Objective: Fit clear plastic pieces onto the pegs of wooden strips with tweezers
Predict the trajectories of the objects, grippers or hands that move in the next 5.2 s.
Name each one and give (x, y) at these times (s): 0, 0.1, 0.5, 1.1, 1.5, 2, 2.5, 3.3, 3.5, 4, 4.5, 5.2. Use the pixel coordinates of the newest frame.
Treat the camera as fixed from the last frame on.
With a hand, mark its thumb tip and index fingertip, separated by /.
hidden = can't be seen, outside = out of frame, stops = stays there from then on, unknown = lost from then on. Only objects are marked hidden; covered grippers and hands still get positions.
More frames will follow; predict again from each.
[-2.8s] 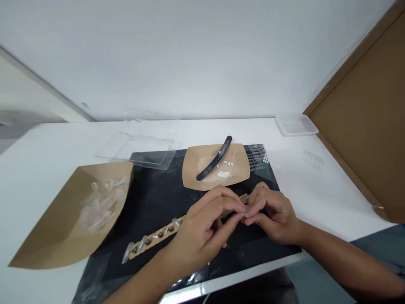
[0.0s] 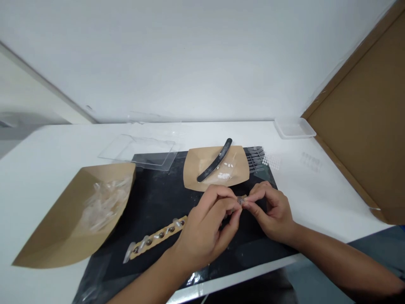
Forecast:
small clear plastic nail tip: (241, 202) (241, 201) (244, 202) (243, 204) (242, 203) (243, 203) (242, 204) (245, 200) (246, 200) (247, 197) (248, 196) (246, 202)
left hand: (234, 211)/(240, 211) (235, 210)/(242, 210) (239, 212)/(243, 208) (241, 212)/(242, 206) (237, 210)/(240, 206) (237, 209)/(245, 207) (234, 213)/(242, 209) (236, 211)/(245, 212) (236, 211)/(246, 213) (237, 213)/(247, 213) (239, 216)/(249, 215) (237, 215)/(247, 217)
right hand: (244, 204)/(247, 205) (243, 203)/(247, 204) (242, 204)/(246, 204) (243, 207)/(245, 208) (242, 211)/(245, 212) (242, 212)/(246, 214) (242, 207)/(245, 209) (244, 205)/(248, 208) (245, 204)/(248, 206) stops

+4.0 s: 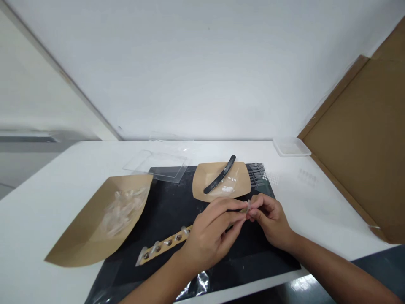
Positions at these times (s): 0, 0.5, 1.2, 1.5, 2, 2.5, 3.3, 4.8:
small clear plastic nail tip: (249, 205) (250, 204) (248, 209) (249, 209) (247, 212) (245, 218) (246, 215) (265, 189)
left hand: (241, 219)/(249, 217) (242, 221)/(250, 219) (240, 220)/(249, 220) (241, 220)/(249, 222) (241, 215)/(244, 217) (245, 218)/(243, 222) (245, 218)/(244, 220) (215, 195)/(213, 193)
right hand: (248, 211)/(252, 215) (250, 208)/(253, 212) (251, 207)/(253, 213) (250, 207)/(252, 213) (247, 210)/(251, 214) (245, 225)/(250, 221) (248, 217)/(247, 214) (273, 186)/(270, 185)

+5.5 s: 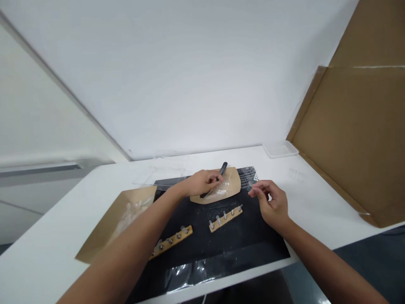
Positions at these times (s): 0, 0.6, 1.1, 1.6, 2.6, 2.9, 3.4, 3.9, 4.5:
small clear plastic nail tip: (251, 187) (248, 192) (248, 192) (243, 193) (232, 208) (232, 207) (232, 207) (233, 206) (259, 185)
left hand: (221, 183)/(221, 185) (222, 176)/(221, 177) (220, 173)/(218, 175) (210, 174)/(211, 177) (227, 210)/(231, 211) (228, 212)/(232, 213) (228, 213)/(233, 209) (233, 212)/(233, 211) (214, 202)/(214, 216)
right hand: (255, 188)/(253, 189) (252, 191)/(250, 192) (252, 190)/(249, 191) (247, 194)/(246, 196) (234, 212)/(235, 211) (236, 212)/(237, 212) (236, 211)/(236, 208) (233, 206)/(235, 206) (261, 187)/(258, 186)

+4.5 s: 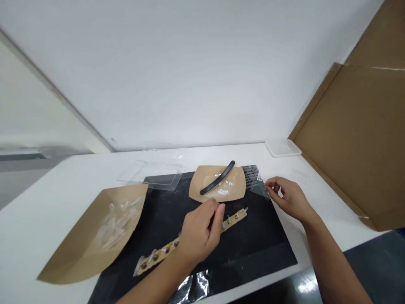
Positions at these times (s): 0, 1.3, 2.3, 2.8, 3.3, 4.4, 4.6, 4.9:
left hand: (221, 206)/(221, 222) (211, 209)/(230, 189) (223, 213)/(231, 209) (219, 209)/(226, 203) (211, 203)/(219, 179) (233, 222)/(232, 220) (232, 219)/(232, 219) (232, 220)/(231, 216)
right hand: (269, 189)/(265, 187) (281, 171)/(270, 159) (268, 182)/(264, 180) (267, 174)/(265, 179) (279, 174)/(269, 151) (245, 213)/(238, 206) (246, 209)/(240, 203) (249, 205)/(244, 198)

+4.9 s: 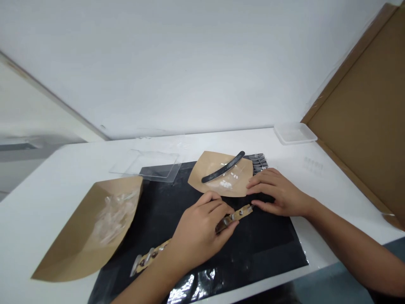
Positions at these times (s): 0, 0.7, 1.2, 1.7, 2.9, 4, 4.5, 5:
clear sheet of white adhesive dots: (265, 166) (268, 174) (267, 174) (264, 175) stops
left hand: (235, 219)/(235, 214) (225, 206)/(228, 207) (224, 207)/(228, 209) (226, 208)/(228, 210) (243, 217)/(244, 211) (239, 213)/(241, 216) stops
right hand: (255, 202)/(249, 194) (272, 177)/(271, 172) (272, 181)/(271, 178) (271, 181)/(270, 183) (269, 174)/(271, 175) (245, 216)/(246, 212) stops

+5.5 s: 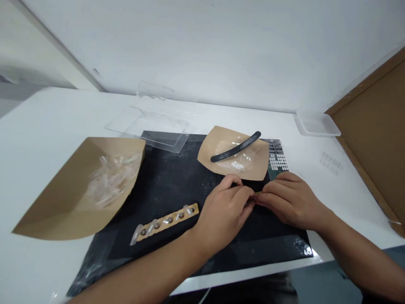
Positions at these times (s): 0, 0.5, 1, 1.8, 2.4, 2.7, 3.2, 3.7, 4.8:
left hand: (251, 198)/(253, 200) (253, 198)/(255, 202) (257, 200)/(260, 204) (261, 203)/(267, 205) (244, 187)/(264, 180) (230, 182)/(256, 157) (246, 195)/(257, 169) (248, 201)/(250, 198) (251, 229)/(282, 232)
right hand: (262, 200)/(256, 198) (265, 202)/(263, 205) (268, 199)/(271, 195) (293, 173)/(282, 159) (277, 173)/(275, 151) (298, 157)/(305, 131) (329, 187)/(327, 165) (305, 183)/(300, 176) (309, 186)/(304, 180)

